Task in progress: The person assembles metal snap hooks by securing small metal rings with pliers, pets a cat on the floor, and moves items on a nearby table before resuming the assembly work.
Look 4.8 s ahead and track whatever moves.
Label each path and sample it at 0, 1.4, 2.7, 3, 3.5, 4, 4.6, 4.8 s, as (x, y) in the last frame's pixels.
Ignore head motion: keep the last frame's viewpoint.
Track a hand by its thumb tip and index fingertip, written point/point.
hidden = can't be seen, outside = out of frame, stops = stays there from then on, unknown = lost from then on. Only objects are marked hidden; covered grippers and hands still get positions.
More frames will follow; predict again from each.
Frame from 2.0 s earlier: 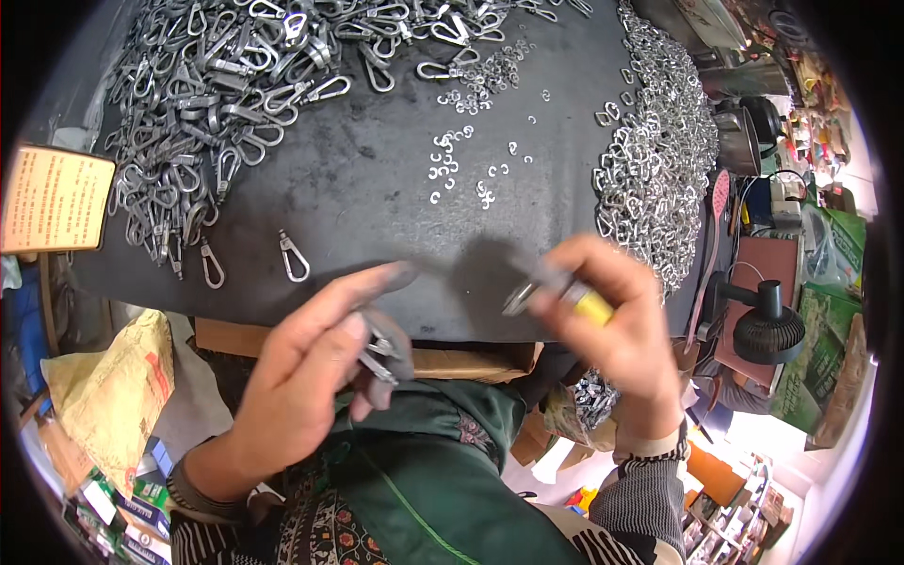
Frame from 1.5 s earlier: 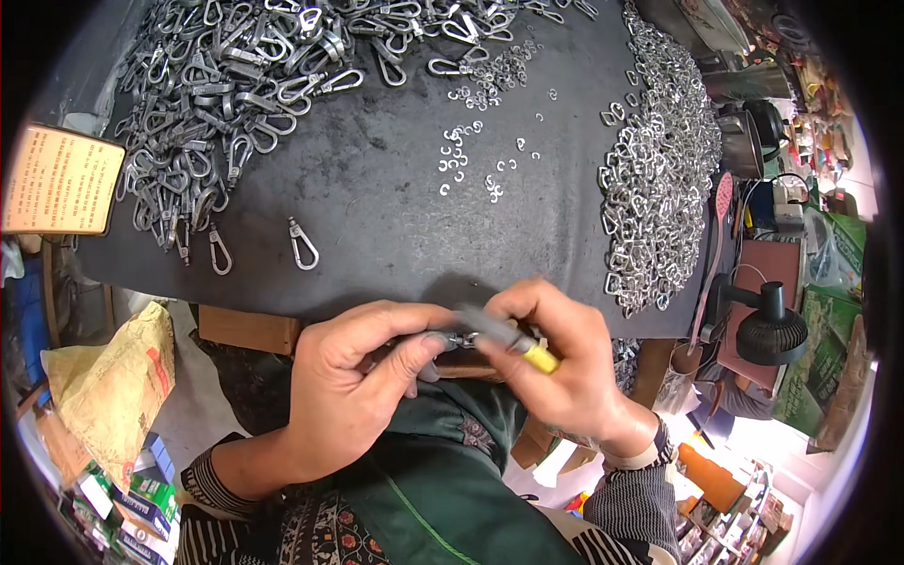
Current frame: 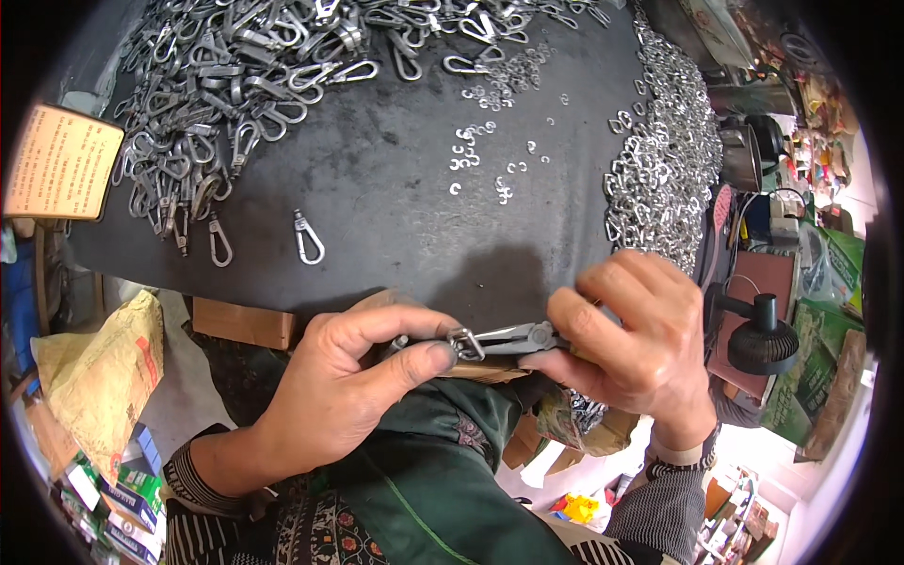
yellow-handled needle-nose pliers: (540, 336) (507, 369) (538, 336) (532, 344) (549, 219) (526, 237) (506, 236) (497, 227)
metal snap hook: hidden (456, 343) (451, 346) (449, 346) (461, 379) (379, 241) (323, 265) (326, 304)
metal swivel D-ring: hidden (481, 340) (481, 347) (487, 361) (496, 379) (400, 232) (338, 258) (344, 295)
left hand: (442, 355)/(453, 338) (462, 352)/(479, 320) (462, 349)/(480, 321) (468, 352)/(485, 329) (475, 386)/(485, 374) (390, 263)/(419, 242) (303, 285)/(333, 245) (314, 318)/(340, 284)
right hand: (539, 353)/(569, 313) (510, 364)/(502, 327) (492, 344)/(500, 317) (503, 346)/(510, 316) (546, 245)/(571, 215) (535, 259)/(548, 221) (515, 266)/(530, 226) (510, 256)/(521, 215)

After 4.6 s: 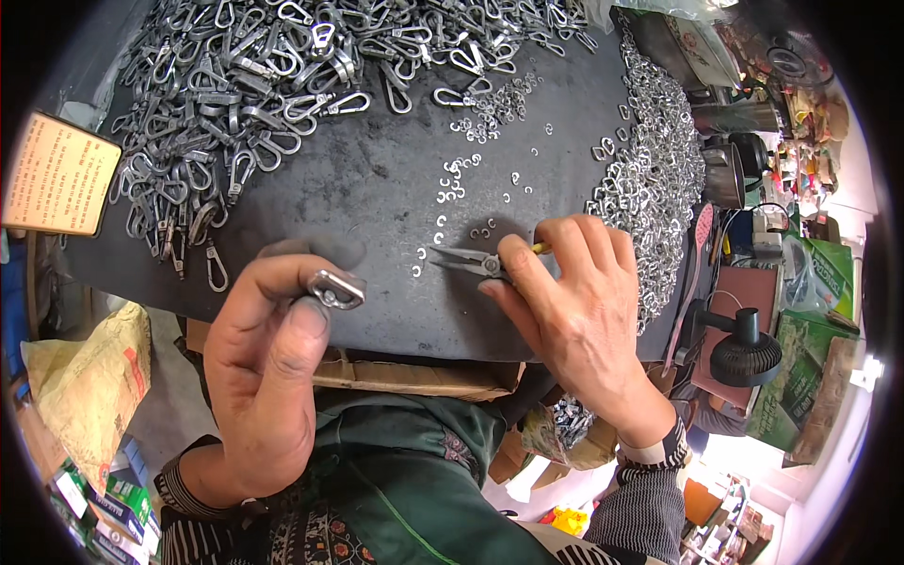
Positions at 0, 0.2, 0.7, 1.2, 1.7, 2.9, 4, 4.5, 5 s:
yellow-handled needle-nose pliers: (493, 264) (484, 256) (480, 264) (483, 264) (493, 344) (480, 345) (505, 320) (498, 317) (508, 311)
metal snap hook: (323, 295) (326, 332) (375, 377) (383, 378) (379, 376) hidden hidden hidden hidden
metal swivel D-ring: (338, 290) (342, 323) (401, 375) (405, 376) (408, 373) hidden hidden hidden hidden
small metal C-ring: (421, 253) (421, 253) (421, 253) (408, 253) (386, 370) hidden hidden hidden hidden
left hand: (305, 315)/(333, 276) (315, 345)/(339, 313) (372, 380)/(389, 354) (385, 392)/(396, 377) (384, 379)/(399, 370) (355, 442)/(348, 417) (258, 398)/(253, 399) (255, 389)/(239, 390) (253, 379)/(244, 380)
right hand: (501, 292)/(515, 255) (496, 283)/(507, 246) (490, 290)/(504, 255) (496, 290)/(509, 254) (498, 348)/(522, 304) (475, 356)/(493, 335) (492, 326)/(507, 315) (491, 326)/(509, 324) (499, 323)/(515, 315)

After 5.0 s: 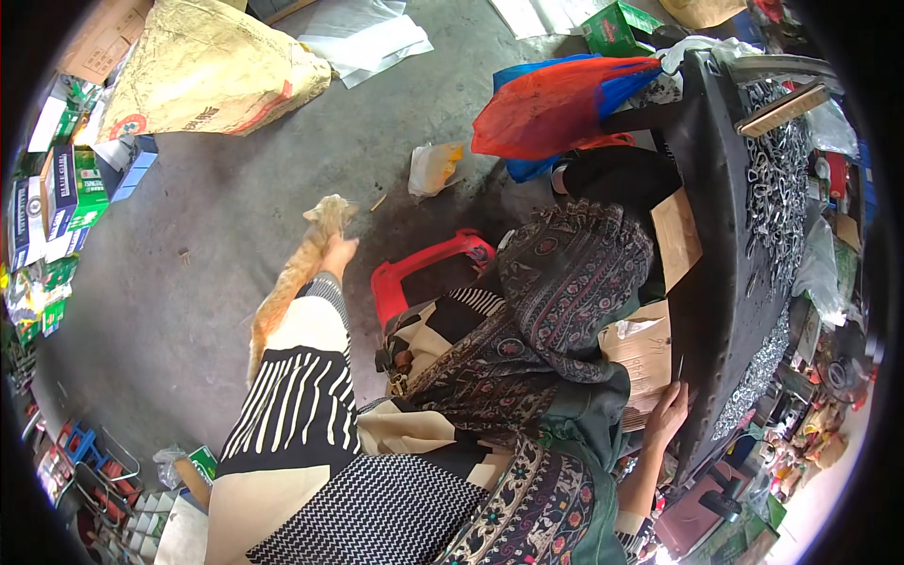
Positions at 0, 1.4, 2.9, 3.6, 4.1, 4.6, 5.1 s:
yellow-handled needle-nose pliers: (679, 380) (677, 398) (650, 369) (709, 445) (702, 433) (721, 411) (719, 432)
metal snap hook: hidden hidden hidden (723, 199) (741, 133) (760, 173) (749, 284)
left hand: (356, 242)/(339, 232) (407, 127)/(399, 125) (722, 233)/(746, 204) (723, 195)/(734, 185) (755, 113)/(752, 127) (773, 160)/(771, 170) (758, 275)/(749, 285)
right hand: (677, 382)/(673, 385) (674, 396)/(678, 396) (645, 373)/(655, 370) (710, 439)/(713, 443) (702, 430)/(701, 439) (715, 413)/(721, 419) (715, 430)/(722, 436)

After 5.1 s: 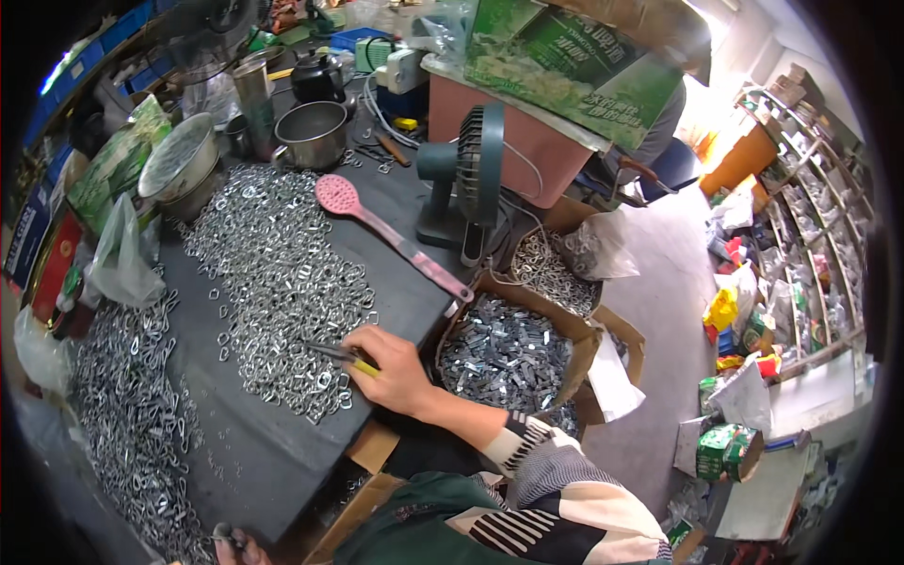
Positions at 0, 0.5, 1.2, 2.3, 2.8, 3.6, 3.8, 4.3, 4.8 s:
yellow-handled needle-nose pliers: (349, 356) outside (675, 9) (411, 17) (406, 5) (273, 526) (293, 534) (290, 525) (272, 487)
metal snap hook: (233, 544) (254, 534) (267, 542) hidden hidden (297, 558) (302, 560) (294, 556) (292, 547)
green cardboard sheet with brown flap: (576, 59) (581, 44) (604, 48) (590, 42) stops
left hand: (221, 542)/(228, 528) (250, 526)/(258, 509) (260, 533)/(265, 517) (260, 521)/(267, 500) (261, 521)/(273, 503) outside/(301, 550) outside/(290, 541) (295, 558)/(279, 538) (291, 551)/(294, 536)
right hand: (353, 362)/(350, 345) (653, 14)/(663, 13) (664, 19)/(674, 18) (419, 22)/(425, 18) (415, 7)/(419, 6) (278, 548)/(284, 540) (295, 556)/(294, 544) (287, 550)/(287, 544) (282, 501)/(268, 481)

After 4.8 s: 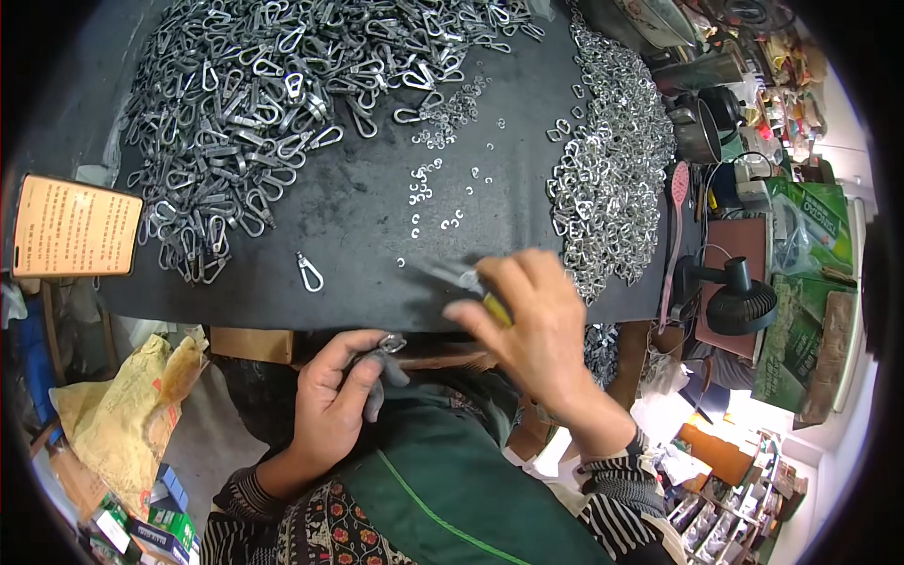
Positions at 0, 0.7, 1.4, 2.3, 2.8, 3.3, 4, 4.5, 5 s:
yellow-handled needle-nose pliers: (473, 284) (492, 238) (494, 346) (572, 279) (528, 325) (457, 369) (460, 264) (456, 255) (464, 320)
metal snap hook: (379, 352) (395, 384) (413, 363) hidden hidden hidden hidden hidden hidden
metal snap hook: hidden hidden hidden (351, 357) (412, 388) (415, 375) (402, 374) (396, 387) (377, 355)
metal swivel D-ring: (393, 343) (416, 382) (438, 361) hidden hidden hidden hidden hidden hidden
metal swivel D-ring: hidden hidden hidden hidden hidden (438, 377) (428, 369) (420, 383) (404, 350)
small metal C-ring: (445, 225) (448, 223) (441, 359) hidden hidden hidden hidden hidden hidden
small metal C-ring: (400, 263) (400, 263) (400, 263) (400, 263) (400, 263) (400, 263) (400, 263) (401, 260) (394, 342)
left hand: (376, 358)/(392, 341) (405, 391)/(414, 376) (425, 372)/(433, 364) (360, 359)/(362, 323) (414, 384)/(426, 345) (423, 379)/(437, 359) (411, 382)/(421, 368) (404, 395)/(413, 377) (385, 362)/(399, 351)
right hand: (459, 306)/(482, 276) (494, 260)/(516, 242) (491, 366)/(513, 327) (579, 292)/(590, 278) (512, 335)/(524, 317) (452, 381)/(458, 355) (469, 290)/(476, 251) (470, 273)/(472, 241) (475, 331)/(482, 287)

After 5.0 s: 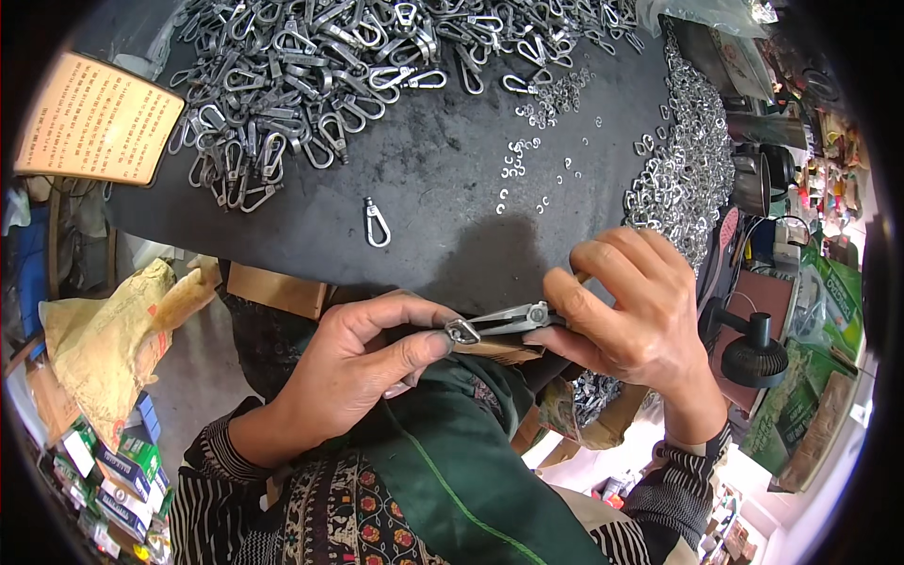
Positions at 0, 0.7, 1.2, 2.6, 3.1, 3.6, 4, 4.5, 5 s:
yellow-handled needle-nose pliers: (535, 314) (531, 355) (647, 183) (604, 289) (614, 210) (593, 194) (589, 193) (592, 307) (561, 354)
metal snap hook: (431, 332) (456, 347) hidden hidden hidden hidden hidden hidden hidden
metal snap hook: hidden hidden hidden (516, 301) (498, 321) (487, 333) (475, 325) (490, 310) (472, 352)
metal swivel D-ring: (462, 332) (482, 346) hidden hidden hidden hidden hidden hidden hidden
metal swivel D-ring: hidden hidden hidden (559, 294) (511, 314) (510, 333) (501, 326) (523, 316) (497, 352)
small metal C-ring: hidden hidden hidden hidden (554, 175) (554, 175) (548, 173) (536, 309) hidden
left hand: (440, 342)/(454, 332) (365, 133)/(386, 70) (314, 56)/(328, 34) (510, 303)/(532, 288) (500, 323)/(520, 316) (498, 344)/(513, 336) (489, 338)/(500, 330) (511, 324)/(520, 310) (478, 368)/(494, 350)
right hand: (541, 327)/(565, 284) (526, 368)/(554, 347) (648, 192)/(656, 182) (567, 301)/(566, 302) (598, 222)/(627, 214) (587, 212)/(611, 202) (585, 212)/(613, 206) (592, 332)/(628, 287) (572, 368)/(596, 346)

